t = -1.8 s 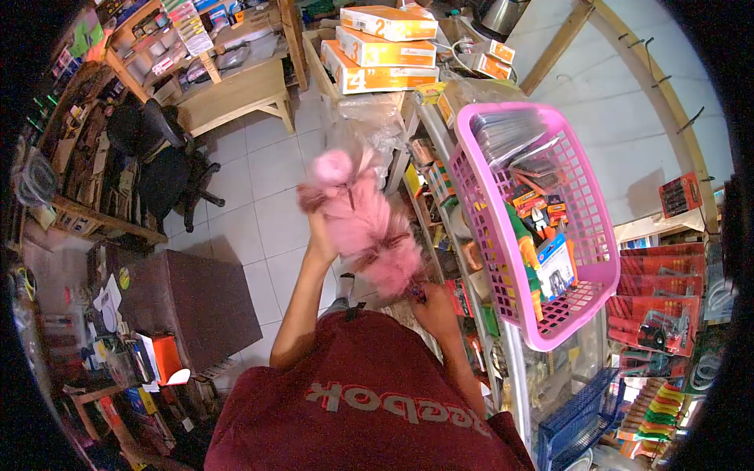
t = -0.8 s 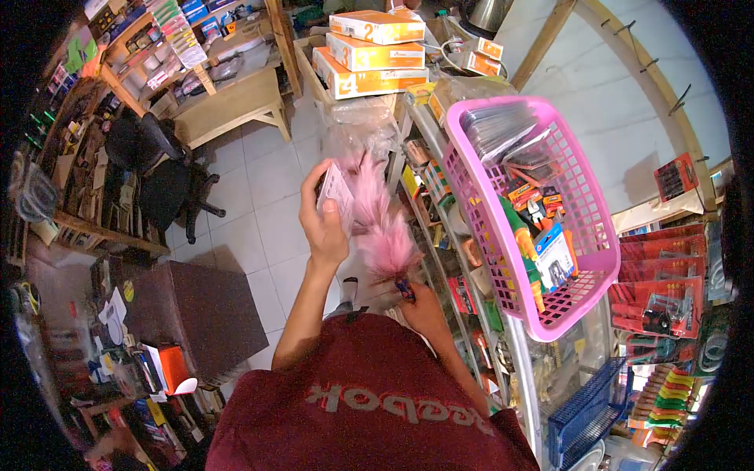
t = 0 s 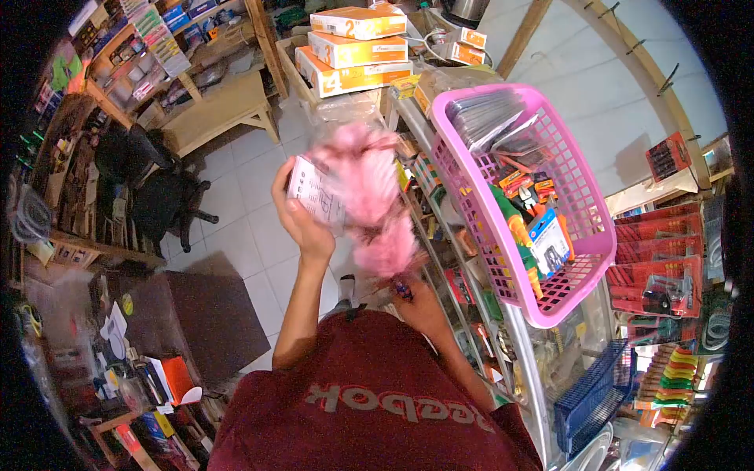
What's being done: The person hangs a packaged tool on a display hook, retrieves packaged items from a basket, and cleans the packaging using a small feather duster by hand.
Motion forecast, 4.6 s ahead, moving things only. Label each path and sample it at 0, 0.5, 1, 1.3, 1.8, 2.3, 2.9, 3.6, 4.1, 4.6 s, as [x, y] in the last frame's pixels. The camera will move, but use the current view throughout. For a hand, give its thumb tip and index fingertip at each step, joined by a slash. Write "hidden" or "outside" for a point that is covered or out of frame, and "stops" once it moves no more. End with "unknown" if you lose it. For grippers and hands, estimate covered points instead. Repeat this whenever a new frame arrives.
pink feather duster: [375, 206] [396, 207] [364, 246] [374, 253] [389, 275] [415, 262] [423, 275] [430, 273] [411, 312] [430, 276]
blue and white tool bit package: [316, 192] [315, 192] [302, 191] [327, 207] [356, 286] [369, 303] [391, 308] [415, 311] [411, 288] [379, 310]
left hand: [290, 201]/[289, 161] [258, 199]/[281, 153] [253, 185]/[294, 153] [288, 190]/[318, 167] [340, 227]/[376, 232] [338, 260]/[383, 260] [397, 306]/[394, 293] [409, 279]/[439, 281] [395, 286]/[428, 280] [373, 275]/[413, 285]
right hand: [397, 299]/[395, 287] [404, 295]/[406, 286] [421, 298]/[419, 291] [435, 308]/[432, 294] [447, 329]/[442, 317] [455, 325]/[453, 315] [455, 340]/[457, 333] [454, 341]/[451, 332] [458, 348]/[462, 337] [459, 337]/[463, 324]

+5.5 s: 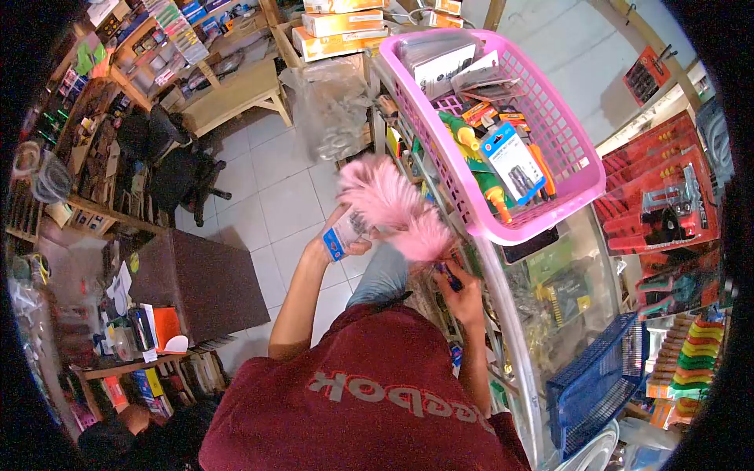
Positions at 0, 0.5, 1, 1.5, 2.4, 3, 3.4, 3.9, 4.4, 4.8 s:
pink feather duster: [396, 212] [400, 212] [405, 208] [397, 199] [384, 215] [386, 265] [370, 263] [366, 256] [371, 245] [415, 201]
blue and white tool bit package: [346, 232] [345, 228] [344, 217] [348, 227] [351, 230] [332, 221] [329, 224] [314, 220] [325, 178] [318, 184]
left hand: [353, 198]/[377, 216] [342, 193]/[370, 214] [328, 193]/[367, 192] [344, 224]/[355, 195] [340, 221]/[354, 204] [322, 202]/[337, 202] [321, 211]/[335, 209] [304, 203]/[322, 202] [302, 172]/[320, 159] [291, 185]/[305, 167]
right hand: [438, 281]/[443, 268] [442, 274]/[446, 261] [434, 272]/[438, 267] [429, 268]/[438, 254] [429, 273]/[436, 259] [440, 302]/[442, 293] [435, 298]/[434, 282] [427, 291]/[430, 278] [426, 290]/[430, 275] [439, 267]/[443, 261]

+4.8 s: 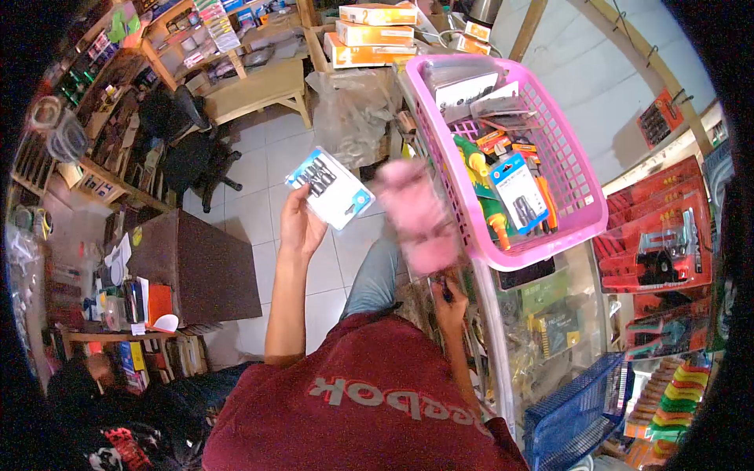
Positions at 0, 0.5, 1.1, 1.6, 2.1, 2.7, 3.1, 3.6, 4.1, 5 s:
pink feather duster: [421, 218] [378, 232] [404, 217] [387, 222] [390, 224] [388, 225] [389, 236] [376, 238] [388, 236] [375, 229]
blue and white tool bit package: [330, 188] [333, 185] [339, 202] [345, 208] [348, 201] [333, 234] [332, 236] [317, 246] [324, 243] [340, 175]
left hand: [305, 186]/[320, 170] [321, 187]/[343, 173] [304, 183]/[347, 175] [315, 188]/[349, 178] [321, 179]/[355, 172] [331, 192]/[354, 203] [337, 194]/[354, 200] [324, 205]/[340, 213] [329, 198]/[347, 214] [325, 177]/[346, 162]
right hand: [435, 285]/[440, 280] [428, 284]/[433, 277] [434, 281]/[440, 271] [414, 291]/[420, 283] [414, 294]/[423, 283] [433, 281]/[438, 271] [437, 291]/[441, 282] [431, 292]/[438, 279] [428, 300]/[434, 285] [408, 296]/[411, 289]

